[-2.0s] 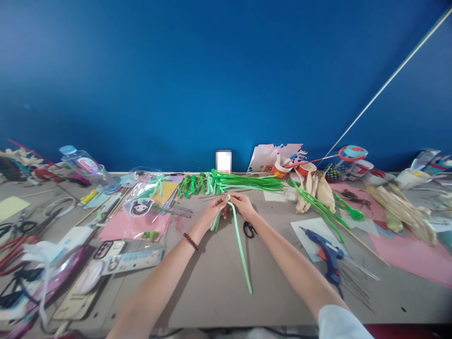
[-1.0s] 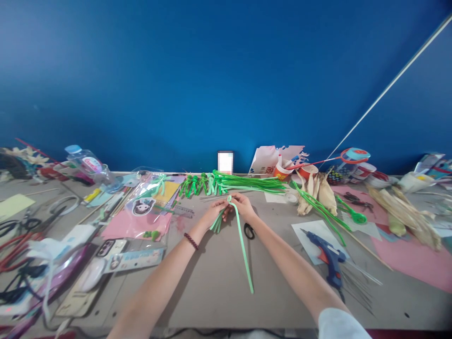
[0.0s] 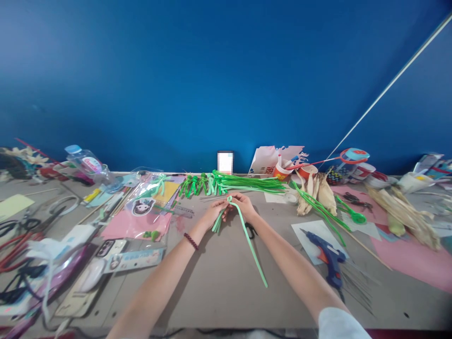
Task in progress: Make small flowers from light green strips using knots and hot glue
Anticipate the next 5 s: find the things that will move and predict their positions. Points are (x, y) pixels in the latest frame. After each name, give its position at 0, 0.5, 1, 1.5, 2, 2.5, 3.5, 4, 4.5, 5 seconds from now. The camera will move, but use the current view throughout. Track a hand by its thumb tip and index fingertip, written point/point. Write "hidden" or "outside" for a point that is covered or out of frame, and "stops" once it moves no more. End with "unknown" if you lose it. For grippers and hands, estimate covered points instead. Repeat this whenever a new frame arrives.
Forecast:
knotted light green strips: (235, 207) (235, 207) (228, 200) (228, 200) (226, 199) (227, 202) (227, 207) stops

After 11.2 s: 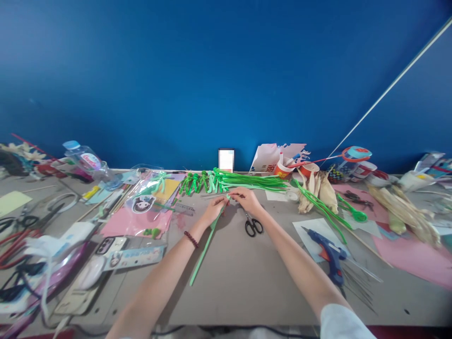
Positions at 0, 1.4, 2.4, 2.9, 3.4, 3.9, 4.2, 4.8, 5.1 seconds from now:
knotted light green strips: (225, 206) (227, 199) (232, 202) (232, 202) (232, 202) (236, 206) (236, 206) (228, 199) (226, 204)
left hand: (229, 199)/(228, 206) (229, 200)/(231, 205) (229, 204)/(230, 205) (228, 204)/(229, 205) (228, 204)/(229, 204) (232, 209)/(233, 209) (230, 209)/(233, 209) (230, 199)/(231, 202) (231, 196)/(233, 204)
right hand: (232, 196)/(228, 196) (232, 196)/(229, 195) (237, 200)/(231, 202) (235, 200)/(231, 202) (234, 199)/(231, 202) (240, 205)/(237, 207) (240, 204)/(237, 206) (241, 193)/(235, 192) (234, 196)/(232, 191)

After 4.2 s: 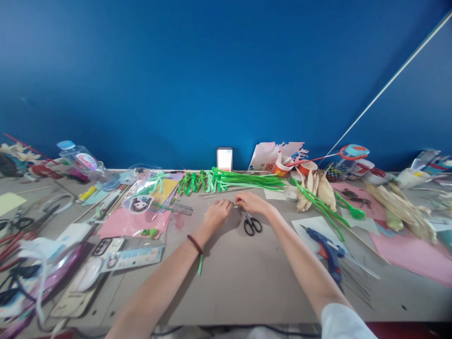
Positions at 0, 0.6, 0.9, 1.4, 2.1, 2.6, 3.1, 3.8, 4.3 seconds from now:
knotted light green strips: (234, 205) (226, 199) (225, 203) (227, 207) (225, 205) (227, 205) (229, 200) stops
left hand: (229, 208)/(232, 208) (229, 198)/(230, 201) (230, 195)/(231, 203) (231, 197)/(231, 204) (228, 197)/(229, 205) (230, 197)/(232, 204) (229, 192)/(229, 190) stops
right hand: (239, 203)/(236, 205) (240, 192)/(233, 191) (233, 195)/(230, 190) (232, 193)/(228, 191) (230, 194)/(226, 190) (232, 192)/(229, 191) (235, 189)/(234, 189) (236, 191)/(229, 193) (235, 188)/(231, 188)

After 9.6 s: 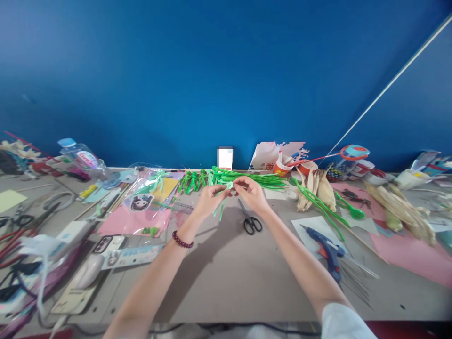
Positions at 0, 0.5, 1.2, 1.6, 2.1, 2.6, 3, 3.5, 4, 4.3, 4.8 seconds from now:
knotted light green strips: (225, 196) (229, 200) (231, 213) stops
left hand: (231, 190)/(233, 193) (235, 191)/(234, 194) (235, 200)/(233, 203) (234, 202)/(232, 203) (234, 199)/(231, 203) (232, 199)/(230, 203) (232, 198)/(231, 200) (231, 198)/(231, 200) (231, 200)/(231, 201) (231, 199)/(230, 203) (234, 200)/(234, 202)
right hand: (234, 186)/(234, 184) (237, 186)/(231, 185) (233, 194)/(228, 193) (233, 196)/(229, 196) (233, 194)/(230, 192) (232, 196)/(231, 198) (233, 195)/(232, 197) (232, 194)/(232, 196) (233, 193)/(232, 195) (231, 193)/(230, 196) (230, 195)/(230, 196)

